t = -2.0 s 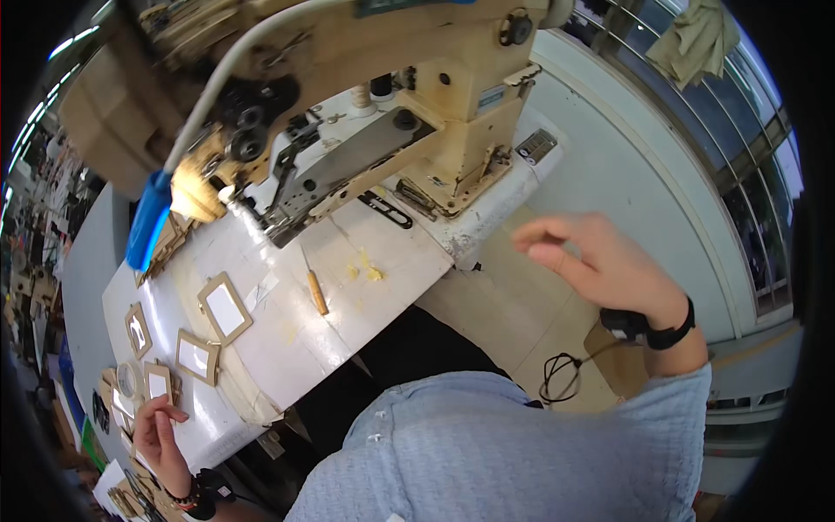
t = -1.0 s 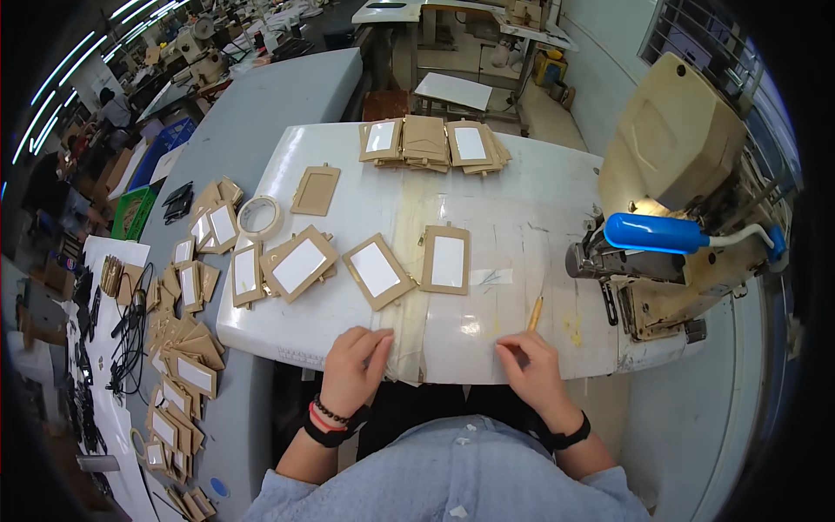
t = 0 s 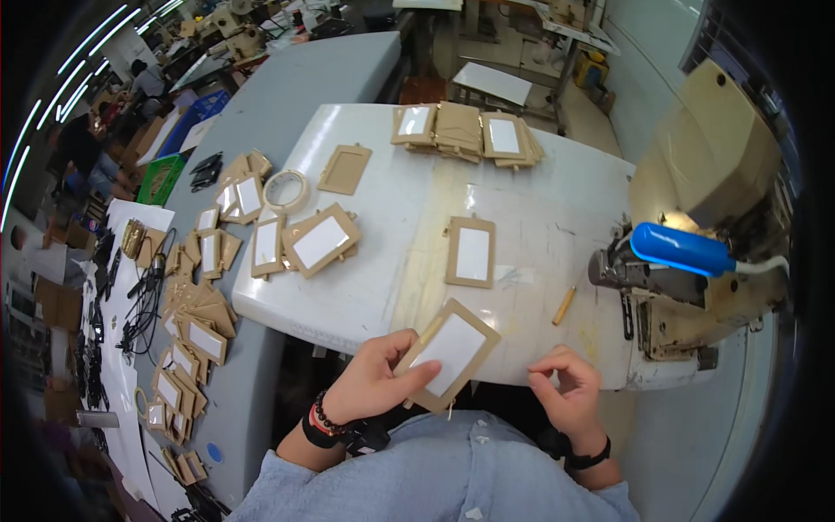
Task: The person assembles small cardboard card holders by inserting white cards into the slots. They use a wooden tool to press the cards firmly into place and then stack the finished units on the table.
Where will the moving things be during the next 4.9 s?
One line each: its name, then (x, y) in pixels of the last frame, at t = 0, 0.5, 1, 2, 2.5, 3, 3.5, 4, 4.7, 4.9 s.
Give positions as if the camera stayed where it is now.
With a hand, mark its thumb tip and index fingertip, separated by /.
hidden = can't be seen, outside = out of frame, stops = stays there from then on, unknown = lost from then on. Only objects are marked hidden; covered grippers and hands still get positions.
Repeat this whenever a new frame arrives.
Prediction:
tan card holder with white card: (447, 354) (494, 363) (507, 363) (507, 362) (504, 371) (506, 373) (506, 375) (474, 366) (472, 366) (503, 377)
left hand: (436, 363)/(428, 361) (485, 382)/(507, 344) (493, 386)/(518, 346) (501, 382)/(518, 344) (501, 379)/(514, 344) (503, 382)/(516, 347) (498, 384)/(512, 349) (469, 369)/(477, 343) (472, 360)/(469, 343) (504, 374)/(504, 348)
right hand: (530, 378)/(533, 368) (513, 362)/(526, 356) (522, 361)/(535, 360) (526, 358)/(540, 354) (528, 369)/(536, 367) unknown

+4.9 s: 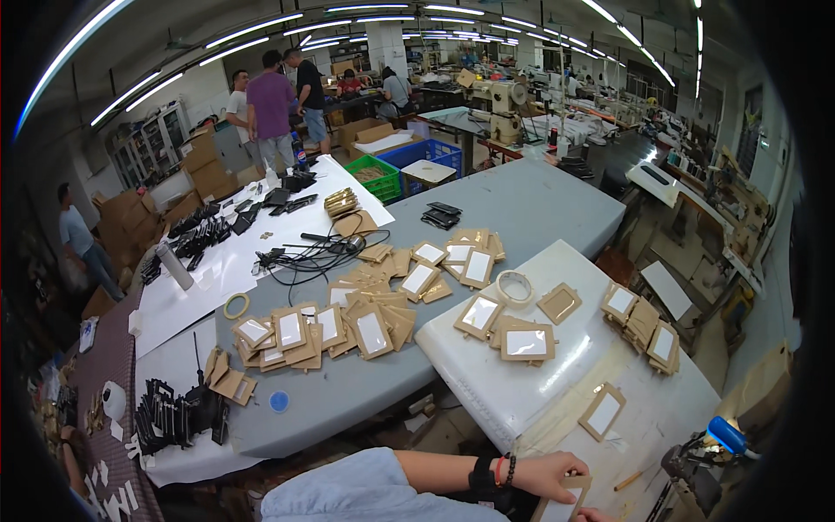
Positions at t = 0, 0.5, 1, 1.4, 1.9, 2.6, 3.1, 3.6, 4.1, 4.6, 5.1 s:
tan card holder with white card: (562, 504) (582, 489) (588, 486) (581, 465) (548, 499) (552, 504) (548, 501) (561, 487) (578, 449) (588, 448) (588, 448)
wooden-handled awl: (629, 480) (629, 480) (629, 480) (623, 482) (611, 514) (580, 504) (576, 505) (593, 479) (604, 494) (642, 441) hidden
left hand: (571, 499)/(580, 484) (565, 495)/(570, 491) (568, 491)/(572, 485) (566, 459)/(566, 461) (571, 464)/(573, 478) (542, 502)/(556, 502) (547, 496)/(554, 496) (563, 481)/(569, 478) (577, 436)/(591, 416) outside outside
right hand: (579, 516)/(572, 518) (572, 506)/(565, 509) (584, 500)/(574, 498) (631, 477)/(646, 473) (606, 521)/(611, 506) (566, 512)/(573, 495) (562, 506)/(568, 496) (585, 478)/(578, 473) (620, 458)/(612, 453) (645, 434)/(642, 428) (638, 440)/(644, 429)

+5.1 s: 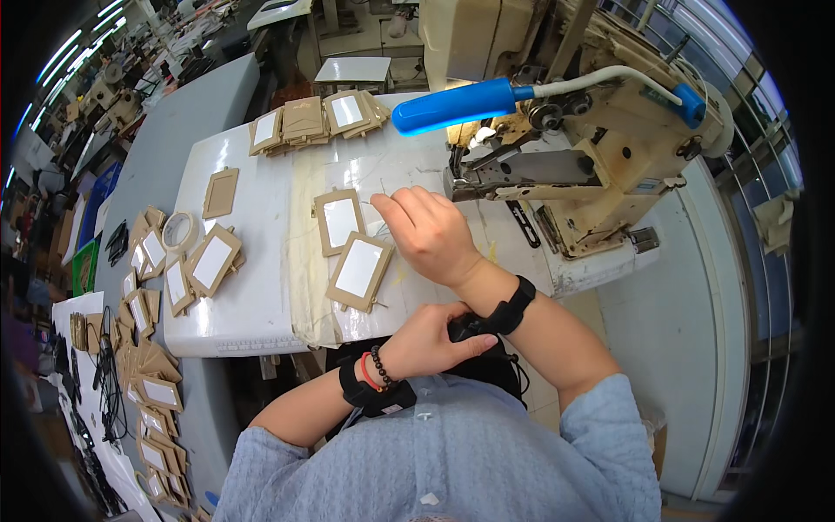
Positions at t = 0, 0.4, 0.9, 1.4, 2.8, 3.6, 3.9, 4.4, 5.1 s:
wooden-handled awl: hidden hidden hidden hidden (446, 241) (432, 199) (423, 173) hidden hidden
left hand: (490, 342)/(481, 318) (475, 363)/(476, 315) (469, 325)/(505, 294) (447, 334)/(492, 299) (434, 263)/(436, 252) (470, 310)/(468, 304) (460, 306)/(444, 284) (485, 338)/(484, 312) (480, 345)/(483, 316)
right hand: (395, 213)/(382, 201) (381, 225)/(372, 214) (374, 235)/(370, 225) (381, 236)/(381, 230) (403, 228)/(416, 218) (390, 205)/(390, 200) (415, 174)/(406, 173) (408, 217)/(403, 206) (401, 218)/(398, 211)

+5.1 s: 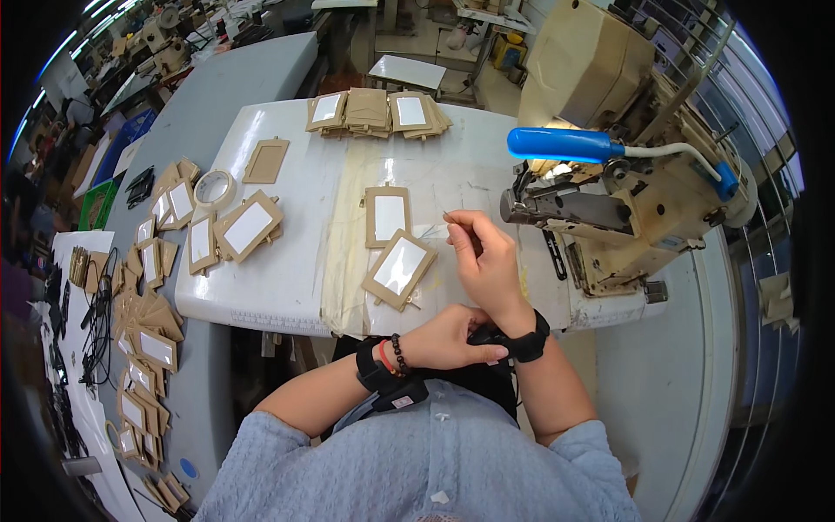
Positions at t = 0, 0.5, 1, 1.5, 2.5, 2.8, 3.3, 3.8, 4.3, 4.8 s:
wooden-handled awl: hidden hidden (458, 306) hidden hidden hidden (409, 303) hidden hidden hidden
left hand: (504, 358)/(507, 333) (433, 294)/(447, 274) (329, 265)/(335, 260) (385, 232)/(386, 224) (390, 220)/(395, 213) (387, 207)/(388, 197) (409, 243)/(414, 222) (470, 333)/(474, 317) (491, 354)/(497, 335) (501, 385)/(509, 371)
right hand: (456, 226)/(453, 219) (471, 251)/(467, 242) (438, 308)/(438, 300) (366, 352)/(373, 341) (364, 349)/(373, 328) (365, 347)/(378, 319) (398, 313)/(411, 304) (400, 330)/(404, 322) (419, 304)/(428, 306) (416, 341)/(425, 340)

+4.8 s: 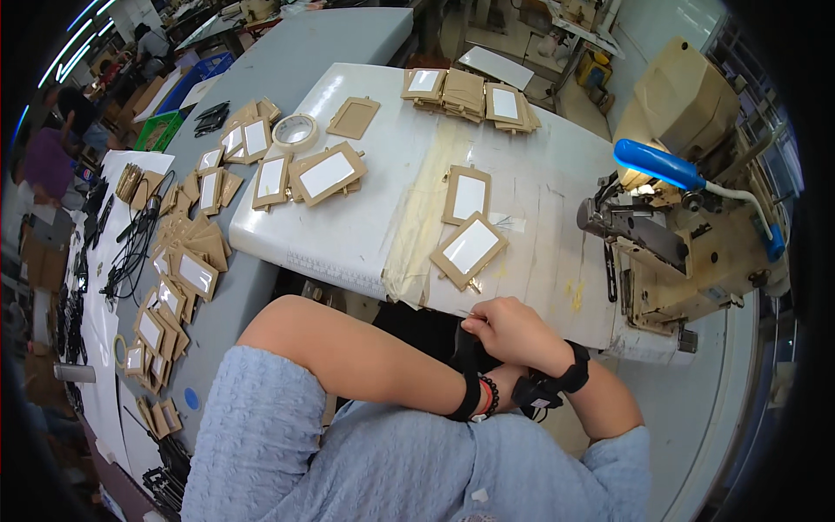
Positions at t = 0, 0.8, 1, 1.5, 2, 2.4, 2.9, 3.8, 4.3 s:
wooden-handled awl: hidden hidden hidden (509, 365) (507, 352) (505, 341) (502, 328) (498, 284) (509, 272)
left hand: (530, 390)/(540, 379) (526, 406)/(531, 400) (519, 412)/(525, 407) (503, 419)/(506, 416) (535, 342)/(536, 340) (525, 253)/(520, 257) (540, 221)/(533, 222) (545, 212)/(538, 209) (523, 161)/(526, 170)
right hand: (468, 324)/(475, 326) (479, 342)/(480, 345) (473, 357)/(471, 352) (473, 375)/(468, 363) (481, 364)/(501, 338) (496, 306)/(517, 297) (500, 311)/(516, 324) (492, 274)/(505, 283) (480, 278)/(503, 243)

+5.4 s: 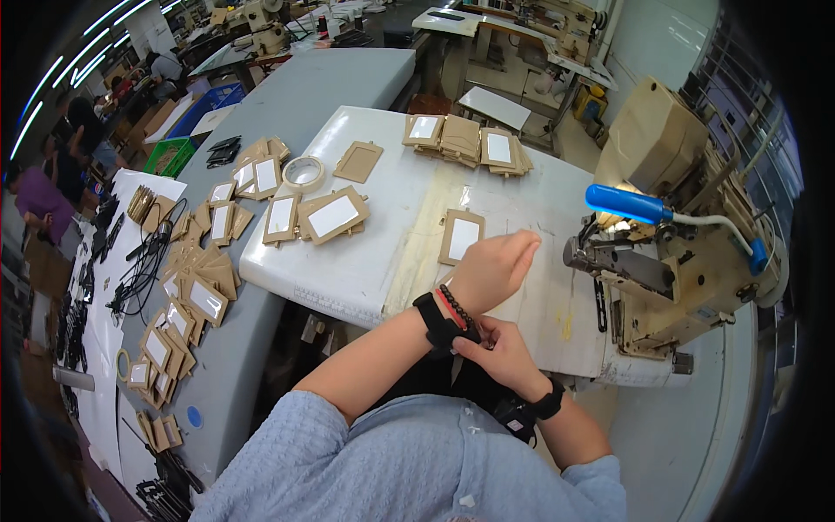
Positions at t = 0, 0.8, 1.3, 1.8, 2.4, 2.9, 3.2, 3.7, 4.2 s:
wooden-handled awl: hidden hidden hidden (494, 373) (491, 397) hidden hidden hidden hidden
left hand: (534, 250)/(533, 243) (522, 412)/(532, 405) (486, 440)/(486, 437) (525, 441)/(526, 439) (502, 455)/(503, 451) (498, 408)/(501, 400) (536, 247)/(531, 253) (498, 225)/(507, 227) (474, 196)/(485, 201)
right hand: (454, 343)/(450, 327) (449, 401)/(452, 386) (456, 365)/(471, 366) (458, 393)/(456, 384) (455, 412)/(451, 397) (460, 402)/(449, 374) (464, 354)/(481, 332) (462, 334)/(483, 315) (452, 334)/(484, 310)

